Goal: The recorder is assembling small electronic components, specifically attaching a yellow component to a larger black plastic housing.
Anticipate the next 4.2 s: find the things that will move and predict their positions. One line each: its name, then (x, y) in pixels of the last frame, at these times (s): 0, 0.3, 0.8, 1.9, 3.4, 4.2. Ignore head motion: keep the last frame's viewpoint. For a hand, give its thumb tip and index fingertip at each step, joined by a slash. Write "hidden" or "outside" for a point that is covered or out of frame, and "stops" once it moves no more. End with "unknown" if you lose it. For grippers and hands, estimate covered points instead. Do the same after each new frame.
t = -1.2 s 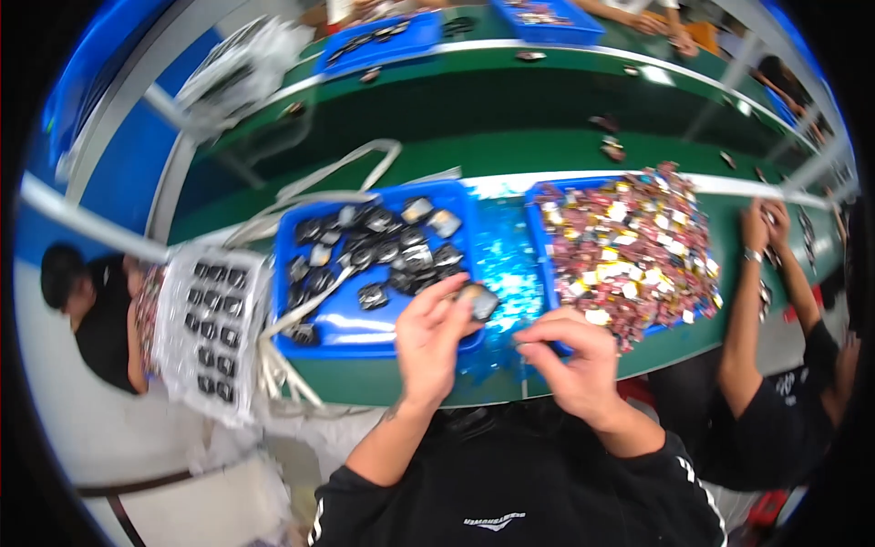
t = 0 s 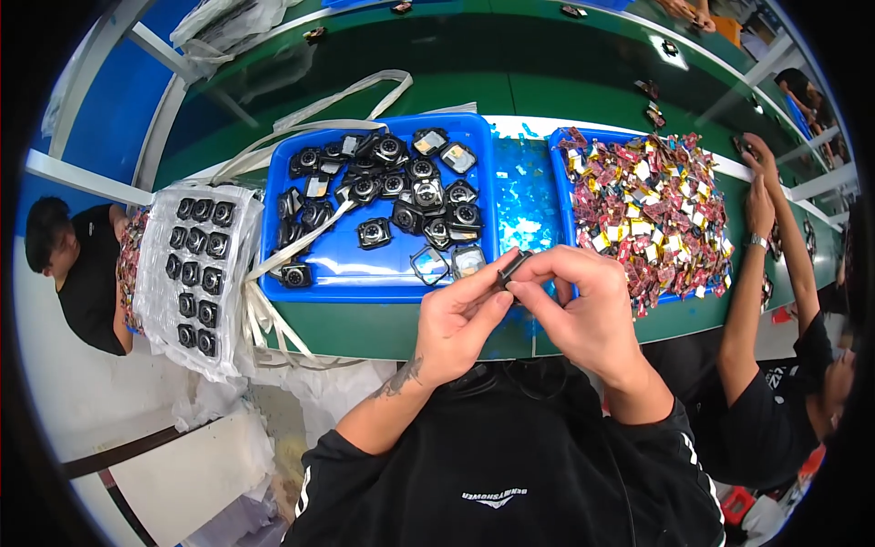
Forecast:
black plastic housing: (513, 267) (513, 267) (478, 252) (482, 274) (498, 85) (572, 82)
red circuit board with yellow component: hidden hidden (499, 286) (499, 313) (501, 96) (569, 71)
left hand: (506, 298)/(510, 249) (502, 297)/(506, 252) (484, 285)/(503, 254) (497, 301)/(504, 263) outside (374, 239)/(369, 208)
right hand: (524, 283)/(529, 278) (513, 287)/(535, 286) (529, 284)/(528, 273) (517, 287)/(531, 275) (524, 104)/(531, 76) (579, 135)/(582, 130)

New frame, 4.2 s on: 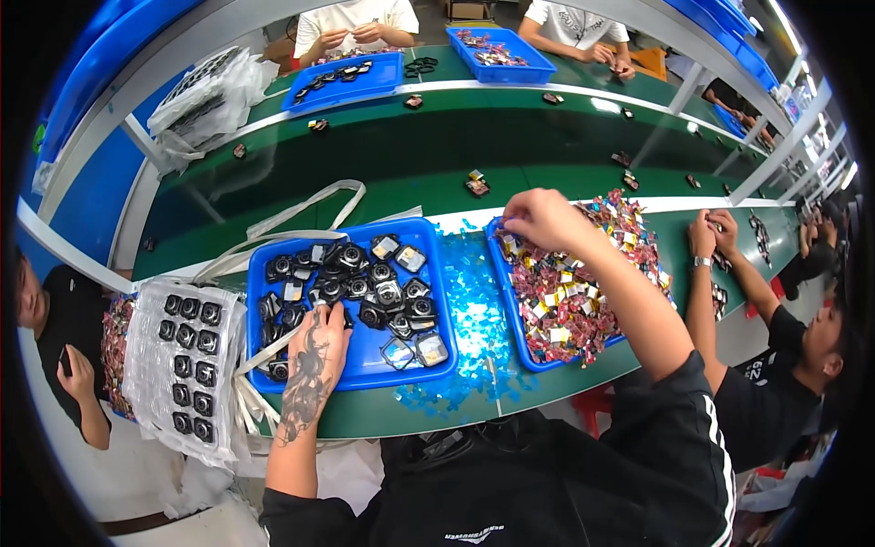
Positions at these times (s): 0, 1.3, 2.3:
black plastic housing: (336, 315) (434, 336) (420, 353)
red circuit board with yellow component: hidden (466, 346) (444, 379)
left hand: (345, 337)/(338, 309) (464, 360)/(462, 351) (455, 379)/(453, 375)
right hand: (509, 221)/(511, 215) (477, 335)/(474, 333) (471, 357)/(470, 355)

